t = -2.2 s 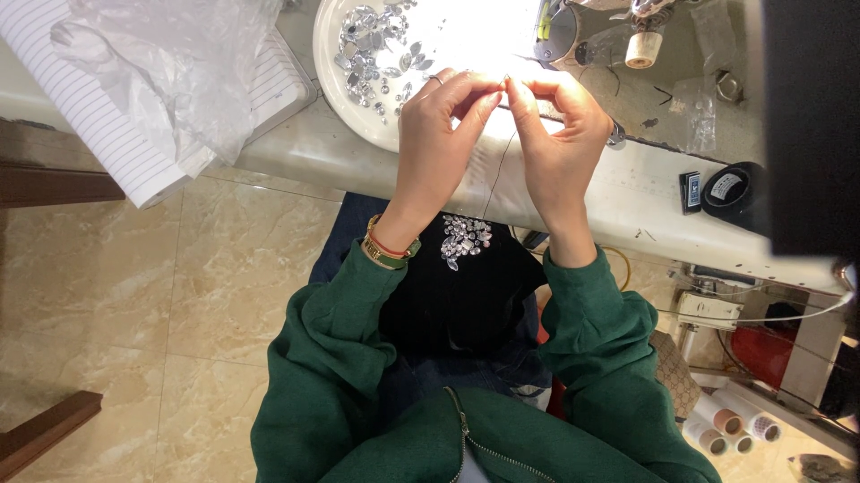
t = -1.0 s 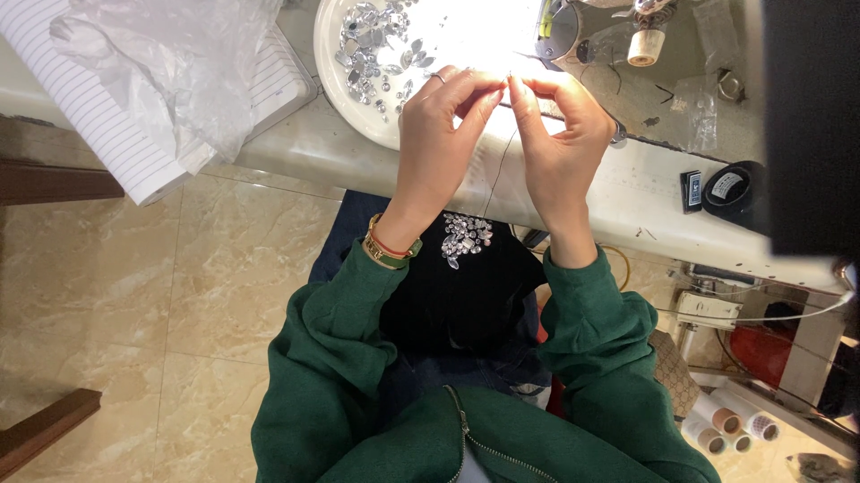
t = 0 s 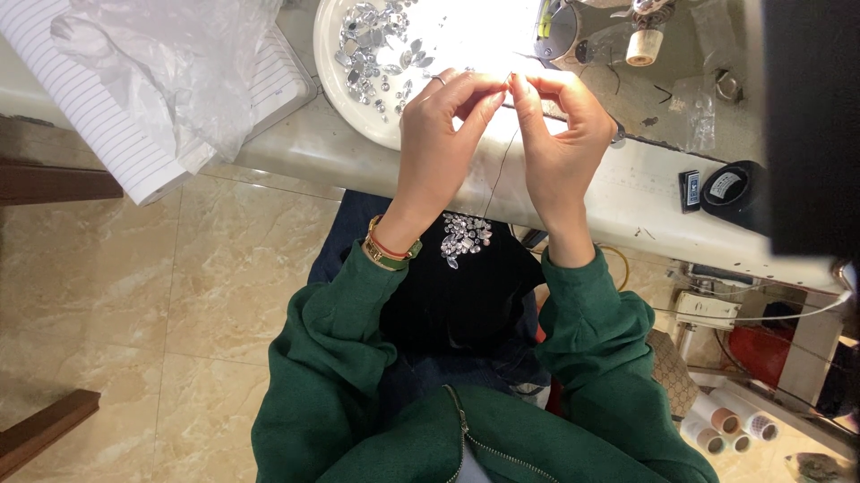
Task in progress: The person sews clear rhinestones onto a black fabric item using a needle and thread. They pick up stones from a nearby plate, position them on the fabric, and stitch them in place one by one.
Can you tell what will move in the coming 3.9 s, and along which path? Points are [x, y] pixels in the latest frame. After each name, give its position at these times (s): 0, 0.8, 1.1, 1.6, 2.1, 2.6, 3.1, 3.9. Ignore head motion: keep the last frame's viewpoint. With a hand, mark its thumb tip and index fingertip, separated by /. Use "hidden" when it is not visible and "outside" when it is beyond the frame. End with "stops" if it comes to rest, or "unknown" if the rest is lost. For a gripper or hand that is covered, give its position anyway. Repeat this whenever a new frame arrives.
black sewing thread with needle: [504, 158] [501, 157] [520, 172] [525, 174] [507, 161] stops
right hand: [520, 79]/[515, 84] [513, 94]/[513, 100] [511, 97]/[509, 100] [516, 92]/[515, 91] stops

